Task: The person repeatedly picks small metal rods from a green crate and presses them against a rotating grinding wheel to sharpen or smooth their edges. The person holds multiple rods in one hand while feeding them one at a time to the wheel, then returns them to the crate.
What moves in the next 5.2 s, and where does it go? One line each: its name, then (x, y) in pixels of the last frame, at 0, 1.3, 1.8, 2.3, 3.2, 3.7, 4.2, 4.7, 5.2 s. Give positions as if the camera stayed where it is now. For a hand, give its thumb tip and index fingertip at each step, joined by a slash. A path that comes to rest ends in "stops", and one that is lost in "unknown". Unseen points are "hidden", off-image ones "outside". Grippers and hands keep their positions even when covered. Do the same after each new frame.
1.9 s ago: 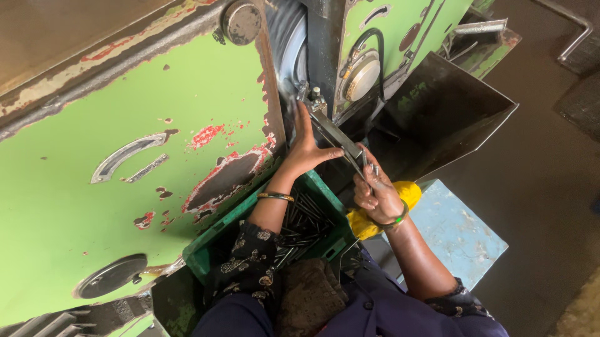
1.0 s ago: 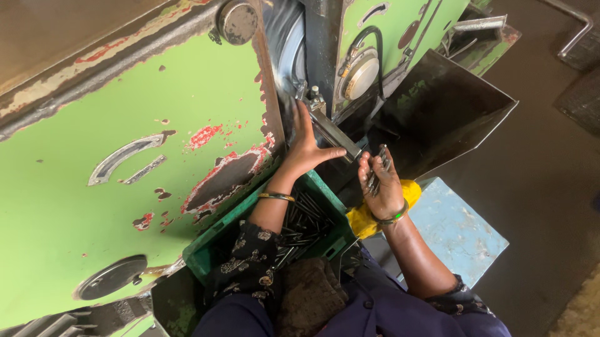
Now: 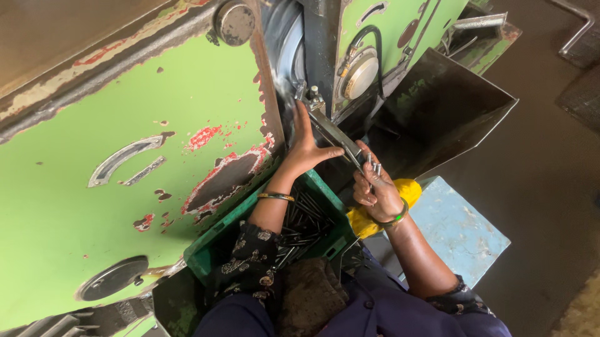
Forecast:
left hand: (342, 152)/(296, 101) (329, 135)/(298, 100) (334, 138)/(298, 100) (325, 131)/(298, 101) (325, 131)/(298, 101) (330, 132)/(298, 100) (325, 130)/(297, 100) (341, 152)/(296, 101) (320, 126)/(297, 101)
right hand: (370, 165)/(359, 144) (380, 156)/(364, 151) (367, 163)/(366, 169) (372, 160)/(367, 155) (386, 156)/(379, 152) (375, 159)/(371, 165) (373, 160)/(369, 162) (372, 160)/(363, 148) (381, 157)/(369, 158)

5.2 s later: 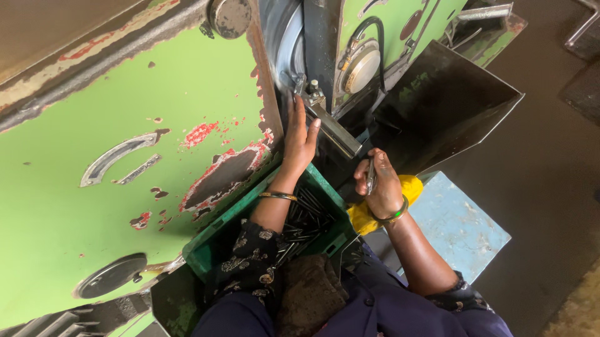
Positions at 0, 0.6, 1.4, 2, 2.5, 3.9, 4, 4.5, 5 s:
small bunch of metal rods: (370, 176) (369, 167) (366, 169) (376, 170) (360, 165) hidden hidden hidden hidden
left hand: (320, 121)/(296, 95) (335, 134)/(296, 94) (341, 145)/(295, 95) (321, 122)/(297, 96) (342, 147)/(295, 96) (321, 122)/(297, 95) (319, 121)/(297, 94) (318, 120)/(296, 94) (306, 112)/(291, 94)
right hand: (382, 153)/(370, 154) (367, 163)/(366, 163) (374, 157)/(366, 143) (389, 155)/(379, 153) (370, 163)/(367, 162) stops

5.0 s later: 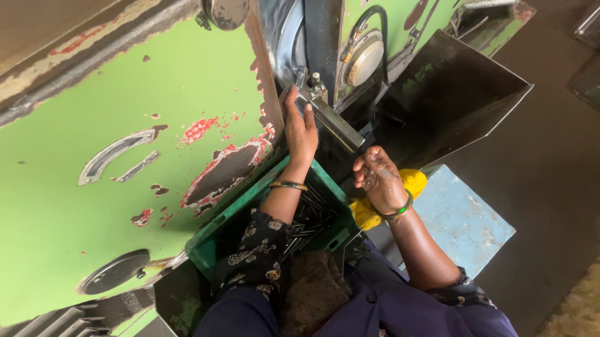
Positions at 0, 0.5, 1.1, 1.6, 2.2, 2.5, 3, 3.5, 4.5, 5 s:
left hand: (309, 106)/(294, 87) (299, 98)/(293, 88) (322, 106)/(304, 86) (367, 120)/(372, 90) (313, 184)/(315, 175) (318, 204)/(321, 192) (319, 210)/(321, 201) (320, 216)/(322, 206) (316, 209)/(319, 202) (318, 209)/(319, 202)
right hand: (372, 156)/(370, 156) (372, 158)/(370, 157) (378, 156)/(374, 158) (372, 160)/(368, 158) (339, 191)/(331, 178) (317, 215)/(312, 207) (301, 213)/(296, 206) (315, 216)/(310, 208) (292, 216)/(287, 208) (291, 217)/(287, 209)

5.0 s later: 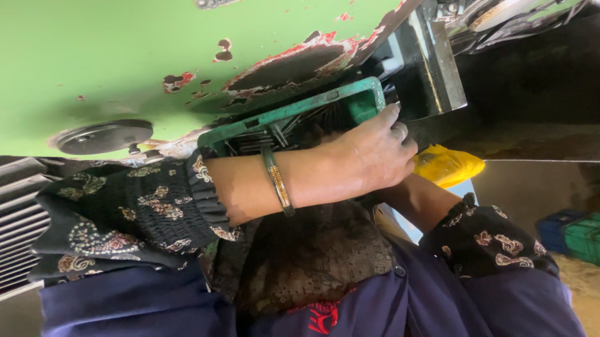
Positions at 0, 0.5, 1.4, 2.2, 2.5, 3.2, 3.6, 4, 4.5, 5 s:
large bunch of metal rods: hidden hidden (325, 121) (392, 164) (471, 170) (455, 150) (446, 151) (444, 149) (453, 148) (450, 148)
left hand: (385, 162)/(387, 154) (391, 161)/(394, 153) (396, 163)/(396, 157) (388, 149)/(412, 128) (398, 133)/(427, 122) (442, 78)/(428, 19) (427, 90)/(420, 18) (432, 107)/(425, 18) (429, 68)/(422, 14) (429, 85)/(425, 16)
right hand: (315, 150)/(312, 139) (344, 156)/(341, 144) (330, 150)/(327, 138) (380, 159)/(371, 154) (471, 170)/(460, 139) (457, 141)/(453, 143) (455, 136)/(448, 135) (447, 138)/(441, 131) (453, 135)/(450, 139) (456, 135)/(450, 133)

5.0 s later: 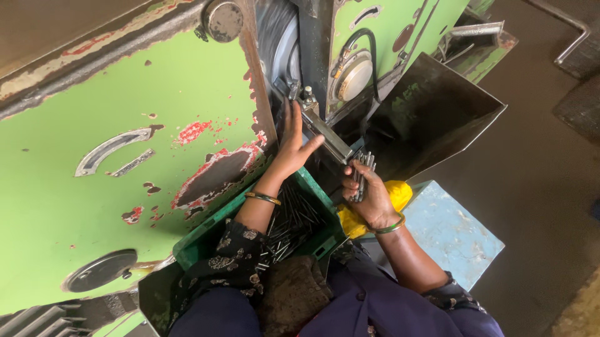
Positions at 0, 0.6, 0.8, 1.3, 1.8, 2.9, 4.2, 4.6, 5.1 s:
left hand: (322, 139)/(293, 101) (326, 144)/(294, 100) (317, 134)/(294, 102) (334, 158)/(291, 101) (323, 140)/(293, 101) (316, 131)/(293, 101) (324, 134)/(295, 100) (337, 158)/(294, 102) (310, 125)/(295, 100)
right hand: (359, 164)/(355, 164) (366, 161)/(358, 153) (369, 163)/(361, 159) (359, 169)/(350, 174) (362, 164)/(356, 164) (371, 170)/(357, 167) (362, 166)/(356, 168) (361, 167)/(353, 170) (363, 166)/(359, 149)

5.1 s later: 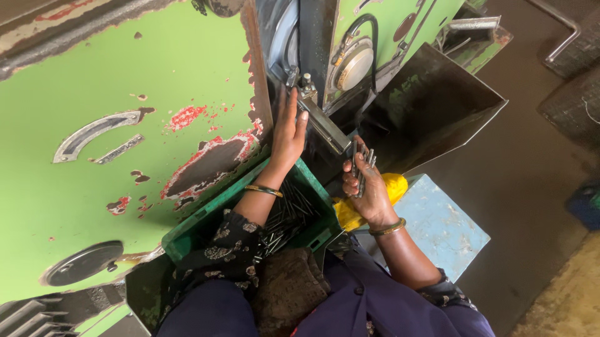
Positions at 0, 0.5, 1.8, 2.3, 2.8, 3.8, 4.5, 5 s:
left hand: (307, 113)/(293, 86) (321, 127)/(292, 86) (334, 149)/(290, 89) (318, 125)/(292, 90) (320, 128)/(292, 87) (331, 147)/(291, 90) (317, 120)/(293, 86) (333, 150)/(289, 89)
right hand: (361, 157)/(356, 139) (364, 155)/(353, 149) (366, 155)/(357, 143) (369, 154)/(360, 144) (362, 155)/(357, 164) (365, 153)/(353, 151) (362, 162)/(355, 160) (361, 156)/(351, 146)

